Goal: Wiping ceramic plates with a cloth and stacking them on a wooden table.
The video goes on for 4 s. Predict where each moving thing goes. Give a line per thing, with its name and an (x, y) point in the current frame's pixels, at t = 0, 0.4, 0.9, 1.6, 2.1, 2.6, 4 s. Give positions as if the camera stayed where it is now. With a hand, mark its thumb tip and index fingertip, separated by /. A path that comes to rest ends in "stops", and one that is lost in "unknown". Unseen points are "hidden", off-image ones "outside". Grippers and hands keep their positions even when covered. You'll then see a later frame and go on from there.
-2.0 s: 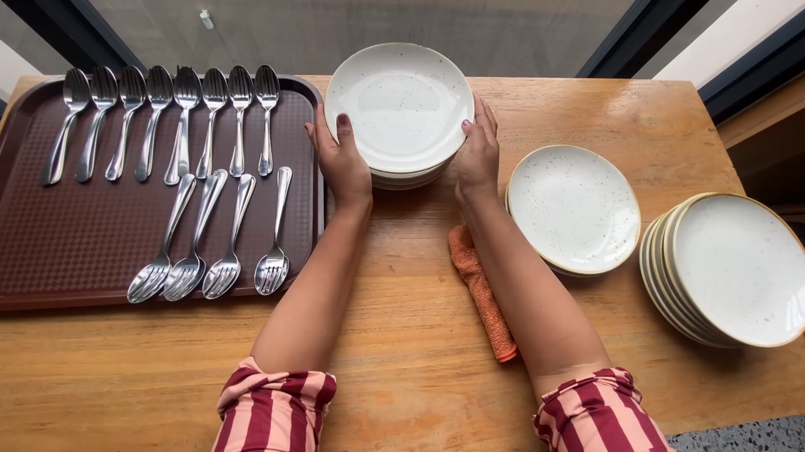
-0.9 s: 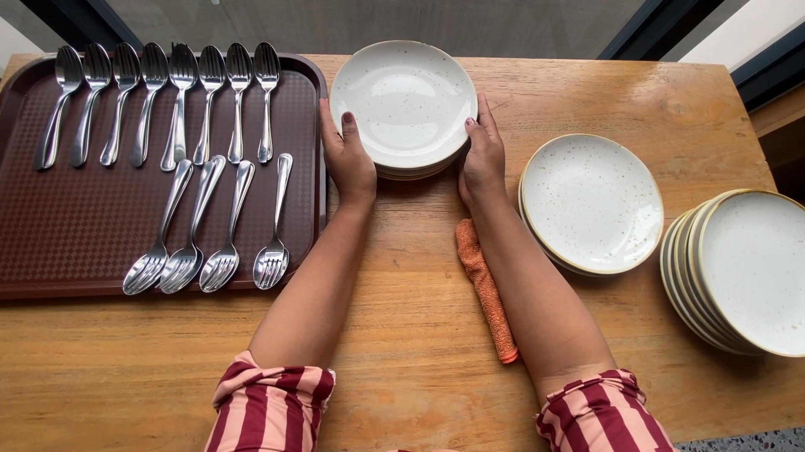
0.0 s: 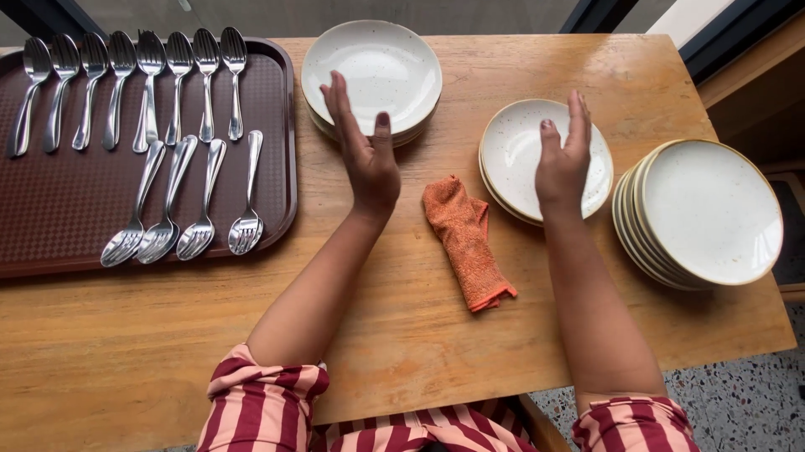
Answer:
white speckled plate with yellow rim: (546, 161) (546, 161) (543, 160) (528, 156) (531, 157) (533, 146) (359, 242)
orange cloth: (465, 244) (465, 244) (465, 244) (465, 244) (465, 244) (465, 244) (467, 226)
left hand: (381, 115)/(339, 79) (482, 159)/(450, 134) (489, 163)/(473, 143) (473, 163)/(455, 140) (487, 163)/(459, 138) (481, 172)/(463, 133) (294, 237)/(318, 211)
right hand: (549, 122)/(573, 92) (578, 172)/(604, 143) (572, 180)/(608, 141) (580, 175)/(610, 141) (583, 183)/(619, 142) (587, 180)/(636, 139) (468, 226)/(483, 214)

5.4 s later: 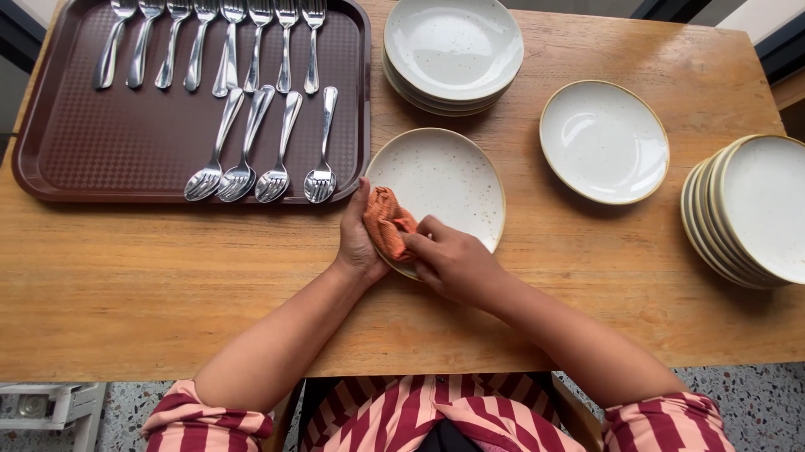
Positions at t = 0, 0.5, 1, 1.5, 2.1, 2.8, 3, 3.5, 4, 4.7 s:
orange cloth: (391, 223) (388, 161) (464, 169) (408, 216) (389, 206) (386, 191) (415, 204) (399, 156) (460, 156) (463, 172)
left hand: (364, 187)/(392, 187) (368, 173)/(407, 167) (376, 174)/(402, 165) (365, 175)/(408, 171) (361, 178)/(398, 174) (362, 175)/(401, 169) (362, 169)/(409, 165) (362, 165)/(403, 157) (366, 169)/(405, 162) (366, 169)/(408, 164)
right hand: (413, 261)/(405, 247) (398, 193)/(396, 186) (476, 203)/(482, 190) (433, 250)/(429, 237) (406, 239)/(404, 233) (400, 225)/(400, 218) (434, 239)/(435, 228) (414, 190)/(407, 189) (471, 192)/(477, 182) (477, 202)/(481, 191)

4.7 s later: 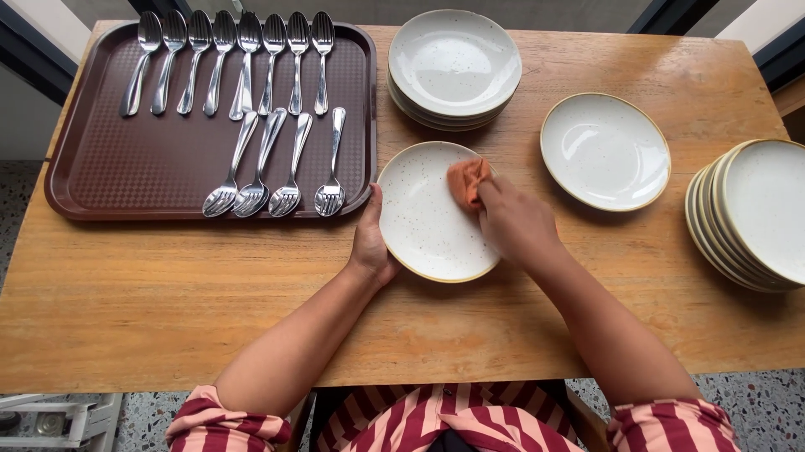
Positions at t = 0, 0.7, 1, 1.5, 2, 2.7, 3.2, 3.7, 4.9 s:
orange cloth: (468, 183) (467, 191) (390, 170) (471, 179) (416, 230) (399, 227) (425, 149) (476, 198) (398, 221)
right hand: (484, 212)/(487, 202) (479, 221)/(488, 209) (403, 198)/(400, 199) (486, 209)/(487, 199) (439, 263)/(435, 252) (419, 261)/(416, 252) (433, 185)/(428, 179) (487, 232)/(489, 222) (402, 257)/(404, 250)

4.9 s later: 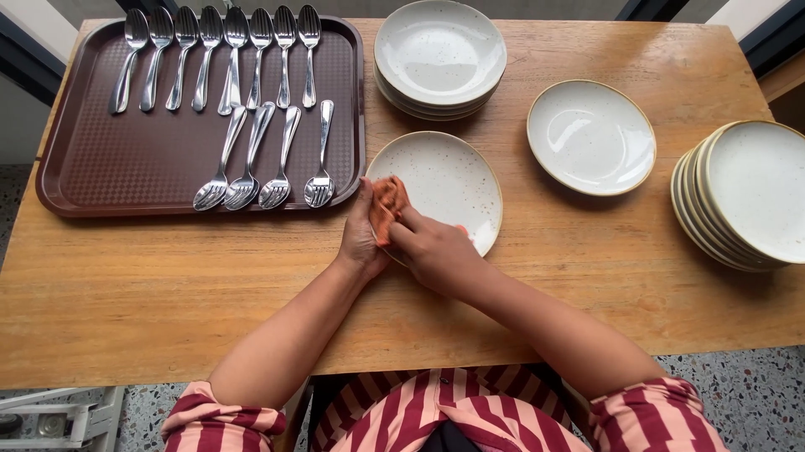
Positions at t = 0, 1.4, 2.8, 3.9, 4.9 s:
orange cloth: (387, 208) (413, 157) (442, 188) (462, 175) (454, 147)
left hand: (367, 179)/(395, 177) (374, 177)/(414, 165) (366, 187)/(406, 174) (364, 188)/(402, 173) (368, 187)/(401, 168)
right hand: (393, 244)/(395, 237) (425, 183)/(423, 188) (453, 229)/(448, 218) (466, 217)/(462, 208) (465, 178)/(457, 167)

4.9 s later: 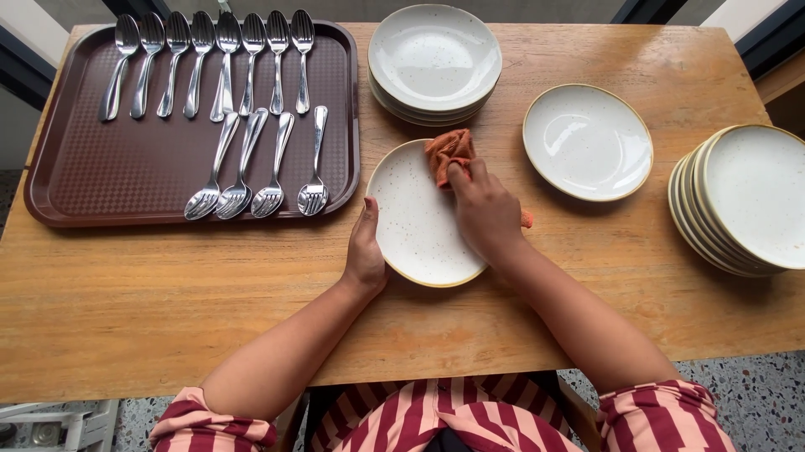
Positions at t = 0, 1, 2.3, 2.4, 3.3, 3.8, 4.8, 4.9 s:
white speckled plate with yellow rim: (434, 213) (434, 211) (407, 211) (407, 216) (430, 194) (413, 201) (415, 211) (417, 211)
orange cloth: (450, 156) (406, 232) (539, 195) (539, 195) (539, 195) (539, 195) (436, 191) (431, 188)
left hand: (363, 197)/(396, 177) (373, 211)/(403, 193) (324, 176)/(366, 156) (312, 177)/(367, 161) (371, 200)/(388, 182) (364, 188)/(377, 177) (378, 187)/(390, 187) (379, 189)/(390, 189)
right hand: (462, 187)/(454, 176) (413, 268)/(416, 266) (462, 221)/(445, 200) (463, 228)/(442, 219) (489, 189)/(496, 161) (497, 197)/(532, 140) (446, 212)/(430, 179) (441, 201)/(430, 171)

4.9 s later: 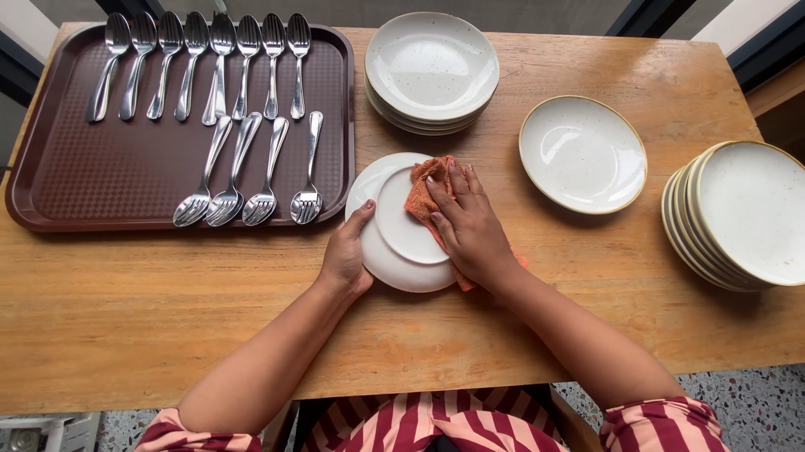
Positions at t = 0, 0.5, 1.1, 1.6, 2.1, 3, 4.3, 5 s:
orange cloth: (429, 201) (418, 232) (412, 260) (385, 233) (420, 198) (396, 255) (397, 223) (401, 219)
left hand: (376, 200)/(387, 200) (361, 191)/(386, 186) (369, 197)/(387, 198) (368, 200)/(386, 200) (376, 200)/(389, 203) stops
right hand: (438, 213)/(428, 182) (438, 251)/(415, 229) (437, 272)/(411, 260) (398, 246)/(376, 226) (437, 210)/(418, 192) (417, 261)/(388, 254) (407, 233)/(389, 218) (417, 226)/(392, 212)

